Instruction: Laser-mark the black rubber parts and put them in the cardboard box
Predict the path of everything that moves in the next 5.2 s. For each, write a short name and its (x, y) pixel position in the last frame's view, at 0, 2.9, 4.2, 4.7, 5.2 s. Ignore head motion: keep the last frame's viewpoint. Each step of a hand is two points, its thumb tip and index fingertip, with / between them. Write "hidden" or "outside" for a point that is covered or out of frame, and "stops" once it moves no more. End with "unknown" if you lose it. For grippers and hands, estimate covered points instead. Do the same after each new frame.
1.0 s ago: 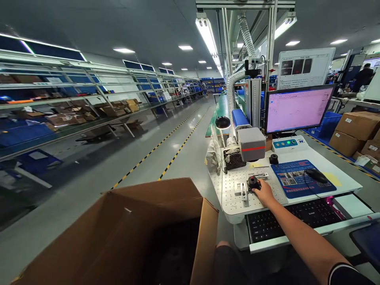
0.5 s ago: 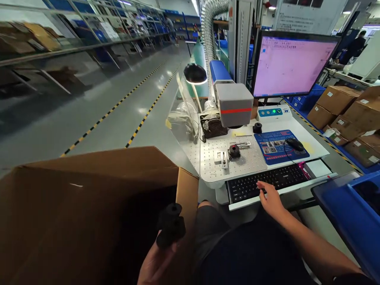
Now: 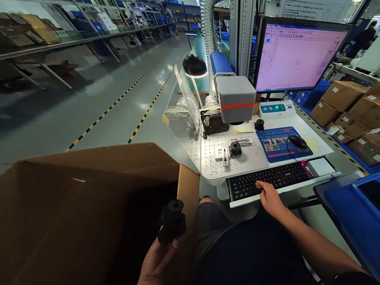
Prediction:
black rubber part: (173, 211) (260, 204) (231, 151) stops
black rubber part: (172, 229) (253, 228) (176, 227) (175, 226) (173, 225)
left hand: (169, 234)/(171, 227) (258, 227)/(256, 209) (174, 230)/(177, 217) (170, 228)/(174, 217) (169, 226)/(174, 215)
right hand: (263, 191)/(256, 182) (348, 216)/(344, 197) (229, 150)/(235, 148) (233, 155)/(239, 150) (234, 155)/(237, 150)

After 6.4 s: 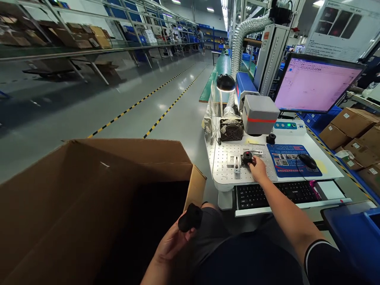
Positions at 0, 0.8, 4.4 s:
black rubber part: (190, 219) (192, 214) (258, 220)
left hand: (186, 224)/(188, 214) (189, 219)/(192, 212) (259, 226)/(259, 214)
right hand: (250, 163)/(252, 157) (269, 207)/(266, 196) unknown

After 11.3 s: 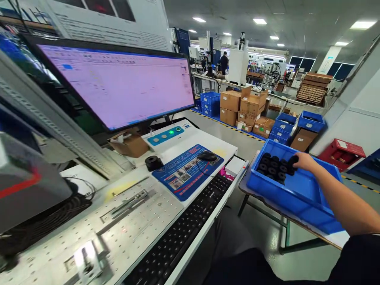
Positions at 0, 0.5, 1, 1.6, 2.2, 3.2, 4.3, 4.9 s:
black rubber part: (293, 164) (291, 172) hidden hidden hidden hidden hidden hidden
black rubber part: hidden hidden outside outside (88, 261) (99, 251) (105, 246) (102, 247)
right hand: (293, 165)/(292, 158) (296, 177)/(290, 173) unknown

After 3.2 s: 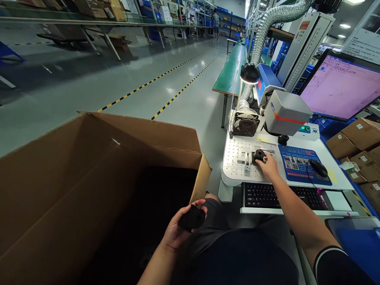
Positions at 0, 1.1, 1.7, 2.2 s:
right hand: (258, 160)/(262, 153) (258, 162)/(263, 157) (258, 161)/(263, 158) (280, 201)/(278, 194)

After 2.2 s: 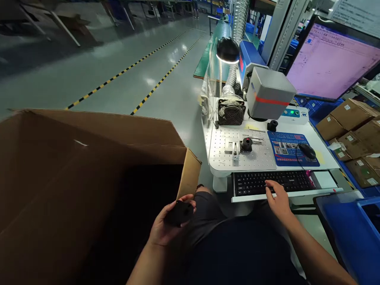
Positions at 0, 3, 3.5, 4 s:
black rubber part: (246, 144) outside outside hidden
black rubber part: (179, 214) hidden hidden (279, 222)
right hand: (268, 188)/(266, 182) outside outside outside

